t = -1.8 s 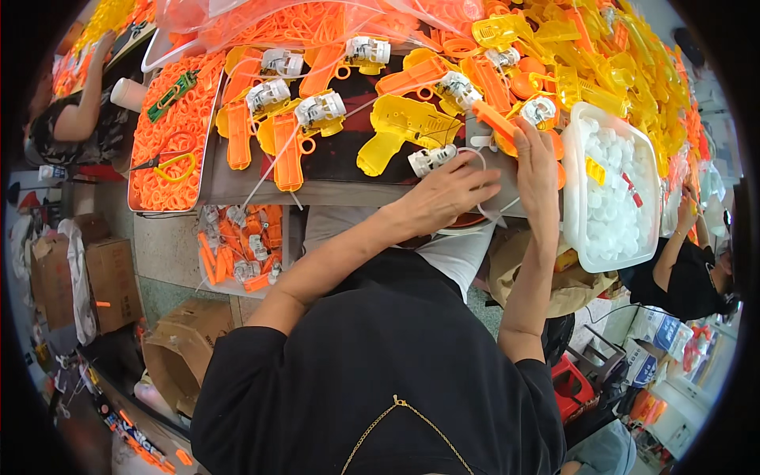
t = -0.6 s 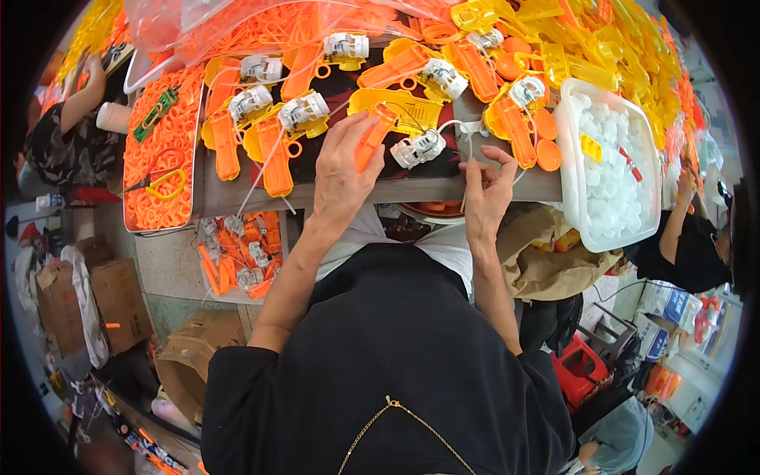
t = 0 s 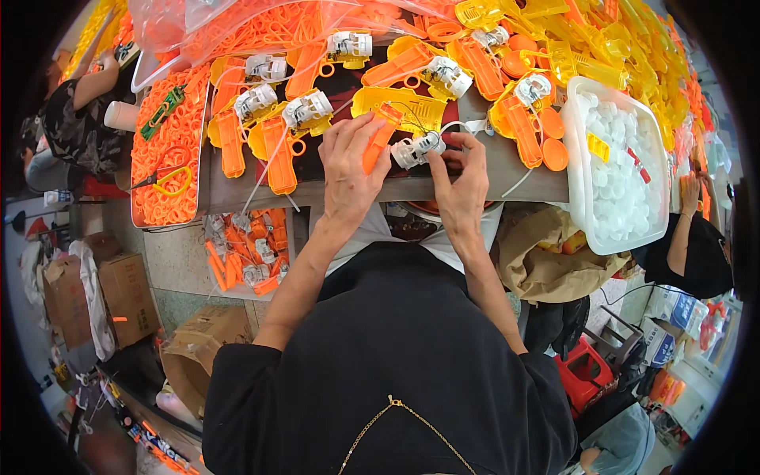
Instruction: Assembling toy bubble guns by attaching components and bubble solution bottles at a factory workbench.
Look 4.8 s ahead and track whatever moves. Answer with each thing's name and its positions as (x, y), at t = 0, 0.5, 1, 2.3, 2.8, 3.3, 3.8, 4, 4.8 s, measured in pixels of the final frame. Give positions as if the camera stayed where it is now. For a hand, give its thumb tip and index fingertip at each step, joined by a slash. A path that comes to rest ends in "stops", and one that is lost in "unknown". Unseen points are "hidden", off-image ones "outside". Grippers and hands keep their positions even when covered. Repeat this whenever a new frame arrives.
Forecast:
orange battery housing: (379, 138) (370, 130) (362, 160) (381, 135) (383, 125) (385, 126) stops
left hand: (383, 152)/(378, 123) (380, 144)/(373, 120) (468, 119)/(466, 114) (402, 88)/(400, 78) (393, 138)/(375, 109) (394, 137)/(381, 106) (390, 133)/(379, 105) (390, 134)/(382, 106) (394, 138)/(385, 109)
right hand: (432, 154)/(454, 138) (437, 131)/(445, 117) (417, 155)/(419, 147) (413, 91)/(416, 72) (417, 91)/(421, 90) (417, 100)/(416, 98) (413, 105)/(412, 105) (412, 103)/(414, 105) (412, 107)/(420, 104)

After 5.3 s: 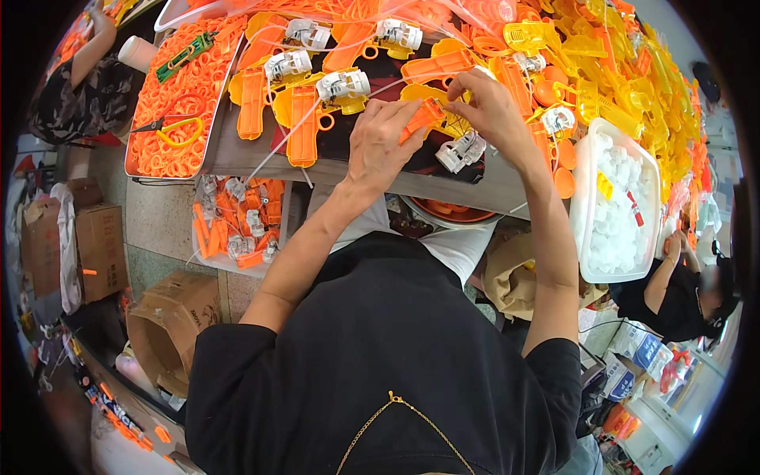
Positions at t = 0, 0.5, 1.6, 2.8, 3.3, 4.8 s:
white motor pump unit with tube: (461, 151) (461, 151) (461, 151) (469, 155) (482, 162) (486, 158)
yellow gun shell half: (444, 113) (444, 113) (444, 113) (455, 115) (464, 118) (456, 121)
right hand: (448, 107)/(450, 99) (447, 124)/(446, 112) (451, 124)/(449, 110) (454, 152)/(482, 124) (454, 158)/(468, 139) (453, 163)/(462, 140)

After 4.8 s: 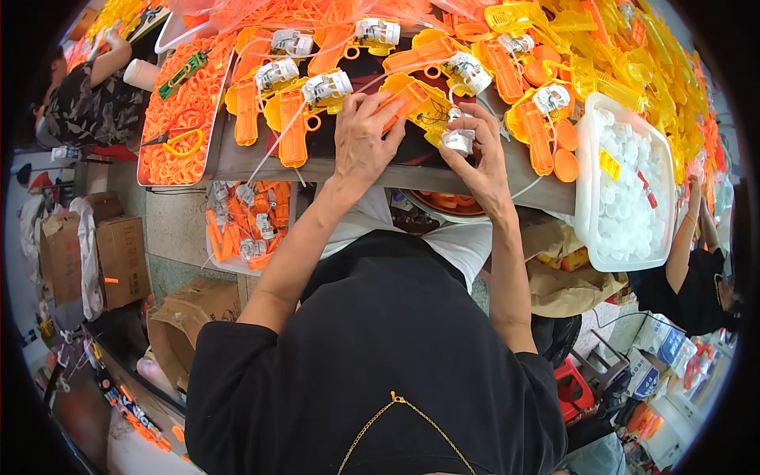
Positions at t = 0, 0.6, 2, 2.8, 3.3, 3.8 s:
orange battery housing: (400, 104) (416, 104) (409, 103) (379, 135) (385, 133) (388, 135)
white motor pump unit with tube: (458, 138) (452, 144) (457, 102) (425, 84) (435, 82) (442, 88)
yellow gun shell half: (430, 107) (438, 111) (435, 116) (433, 115) (441, 114) (449, 112)
left hand: (401, 122)/(400, 103) (430, 124)/(427, 116) (424, 105)/(426, 79) (425, 104)/(424, 78) (435, 105)/(431, 82) (436, 107)/(438, 76)
right hand: (441, 152)/(449, 127) (437, 155)/(450, 127) (471, 96)/(463, 123) (453, 128)/(456, 124) (448, 141)/(459, 129) (438, 120)/(445, 116)

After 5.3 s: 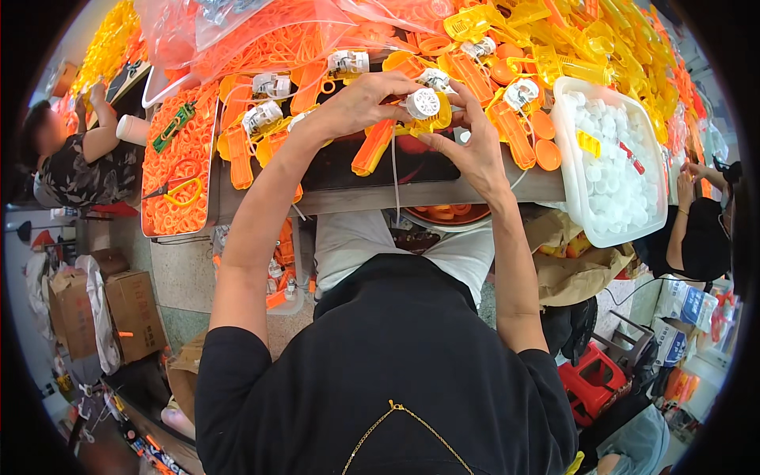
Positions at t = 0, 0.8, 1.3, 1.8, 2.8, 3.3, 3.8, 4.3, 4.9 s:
orange battery housing: (373, 147) (372, 174) (377, 178) (383, 142) hidden hidden hidden hidden hidden
white motor pump unit with tube: (424, 103) (433, 131) (420, 137) (419, 135) (429, 137) (432, 138) (435, 137) (435, 134) (428, 128)
yellow gun shell half: (425, 122) (423, 148) (413, 156) (412, 153) (411, 147) (415, 149) (420, 147) (419, 147) (414, 142)
translucent yellow gun casing: (470, 21) (470, 21) (470, 21) (470, 21) (470, 21) (471, 19) (465, 7) (476, 18) (469, 21)
left hand: (409, 119)/(425, 92) (416, 139)/(425, 116) (390, 127)/(398, 124) (406, 151)/(404, 141) (407, 153)/(417, 131) (410, 158)/(420, 133) (411, 156)/(422, 133) (411, 154)/(421, 129) (404, 142)/(412, 125)
right hand: (424, 138)/(451, 82) (428, 162)/(446, 109) (427, 172)/(425, 132) (421, 168)/(422, 130) (442, 62)/(440, 54) (459, 52)/(448, 42) (454, 26)/(456, 17) (458, 46)/(459, 49) (476, 47)/(484, 43)

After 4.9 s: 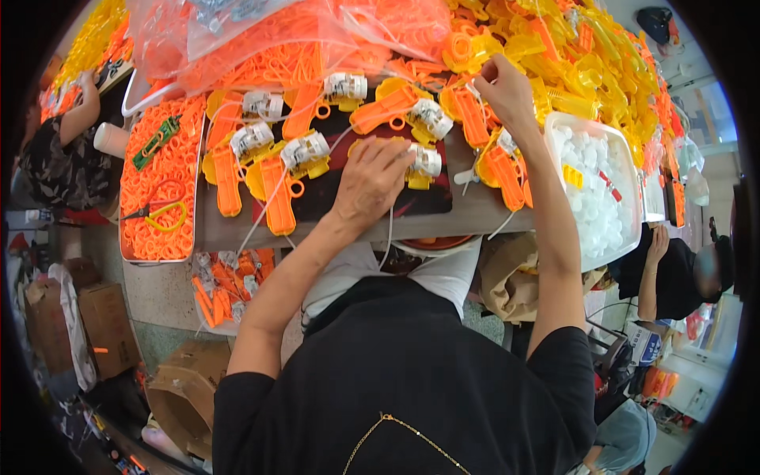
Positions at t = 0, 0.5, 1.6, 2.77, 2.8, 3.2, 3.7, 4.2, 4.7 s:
orange battery housing: hidden (373, 157) hidden hidden hidden (335, 191) (348, 181) (363, 170) (363, 170)
white motor pump unit with tube: (425, 160) (415, 153) (415, 153) (410, 154) (411, 154) (405, 154) (399, 149) (406, 150) (417, 156)
yellow gun shell half: (411, 173) (402, 167) (391, 158) (400, 169) (401, 169) (395, 168) (393, 169) (367, 153) (375, 155)
orange ring trigger: (481, 76) (433, 183) (389, 179) hidden hidden hidden hidden (384, 182) (384, 182)
scissors with orange and yellow handles: (159, 211) (159, 211) (159, 211) (159, 211) (159, 211) (159, 211) (159, 211) (159, 211) (169, 196)
left hand: (400, 173)/(410, 156) (382, 180)/(377, 158) (384, 161)/(378, 154) (395, 153)/(387, 147) (396, 153)/(389, 146) (394, 179)/(395, 168) (384, 169)/(398, 147) (203, 171)/(205, 151) (139, 210)/(143, 189)
right hand: (477, 79)/(485, 76) (440, 186)/(445, 176) (390, 191)/(392, 174) (409, 179)/(408, 152) (408, 179)/(406, 152) (407, 178)/(406, 152) (404, 169)/(405, 152) (413, 166)/(416, 147) (424, 164)/(435, 142)

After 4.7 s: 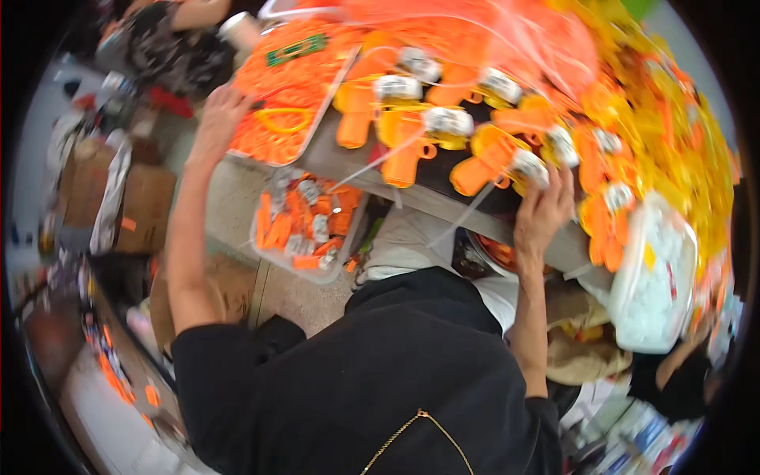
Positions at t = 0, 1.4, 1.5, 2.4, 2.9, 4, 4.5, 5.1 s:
scissors with orange and yellow handles: (273, 112) (544, 307) (542, 308) (539, 305) (511, 289) (479, 278) (434, 257) (428, 261)
partly assembled orange and yellow bubble gun: (606, 223) (592, 200) (590, 199) (583, 212) stops
left hand: (237, 113)/(248, 96) (573, 183)/(575, 169) (573, 176)/(575, 163) (585, 181)/(592, 177) (537, 242)/(536, 237) (485, 225)/(480, 220) (441, 209)/(437, 200) (348, 175)/(339, 166)
right hand: (533, 178)/(549, 162) (537, 318)/(531, 303) (536, 317)/(531, 304) (547, 311)/(525, 293) (519, 292)/(495, 283) (485, 276)/(460, 274) (435, 252)/(417, 262) (431, 254)/(411, 266)

